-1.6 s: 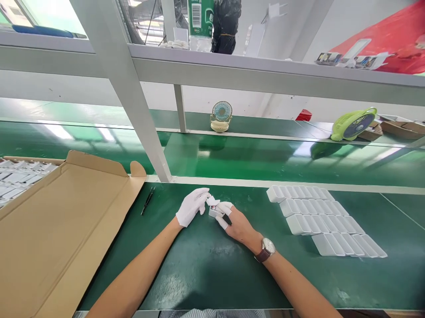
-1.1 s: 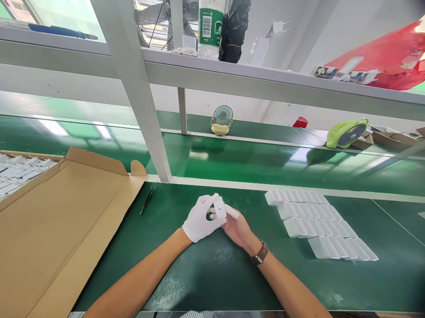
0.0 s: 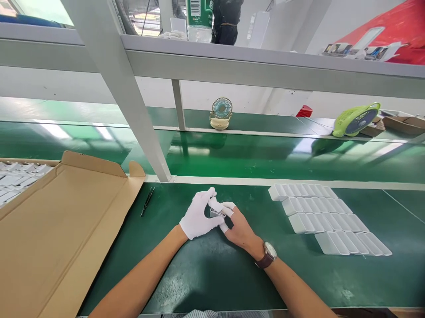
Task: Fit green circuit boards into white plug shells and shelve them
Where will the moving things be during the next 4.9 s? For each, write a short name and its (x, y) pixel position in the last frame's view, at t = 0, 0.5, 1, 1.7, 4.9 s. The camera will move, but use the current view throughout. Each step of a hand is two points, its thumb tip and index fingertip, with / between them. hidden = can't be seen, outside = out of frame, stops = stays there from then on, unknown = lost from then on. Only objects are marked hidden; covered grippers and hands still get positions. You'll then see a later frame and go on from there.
white plastic plug shell: (216, 208) (217, 213) (219, 213) (218, 213) (220, 195)
left hand: (218, 216)/(215, 190) (214, 211)/(214, 204) (215, 212)/(213, 201) (216, 222)/(217, 205) unknown
right hand: (221, 220)/(215, 206) (219, 223)/(217, 207) (221, 222)/(216, 210) (229, 207)/(220, 206) (228, 204)/(228, 199)

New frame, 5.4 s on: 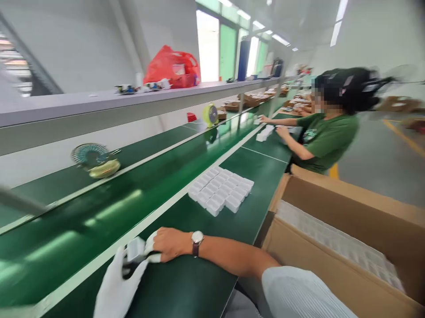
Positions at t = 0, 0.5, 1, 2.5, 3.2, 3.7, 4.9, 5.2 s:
white plastic plug shell: (135, 250) (144, 256) (135, 263) hidden (102, 283) (102, 280) (106, 287) (106, 287)
left hand: (143, 261)/(131, 249) (134, 274)/(136, 259) (133, 272)/(136, 262) unknown
right hand: (152, 261)/(155, 256) (150, 270)/(142, 271) (152, 271)/(145, 274) (159, 223)/(156, 216) (153, 248)/(149, 245) (153, 249)/(148, 245) (165, 245)/(151, 248) (165, 246)/(163, 251)

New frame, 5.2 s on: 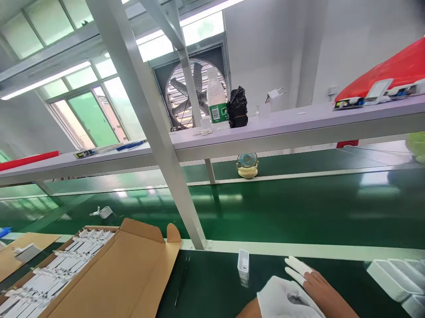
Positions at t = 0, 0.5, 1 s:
left hand: outside (322, 317)/(321, 303) outside

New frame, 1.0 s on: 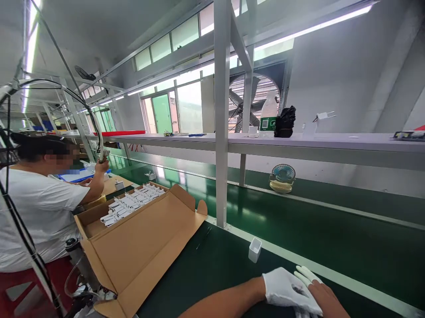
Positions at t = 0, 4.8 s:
right hand: (313, 301)/(305, 299) (289, 294)/(283, 279)

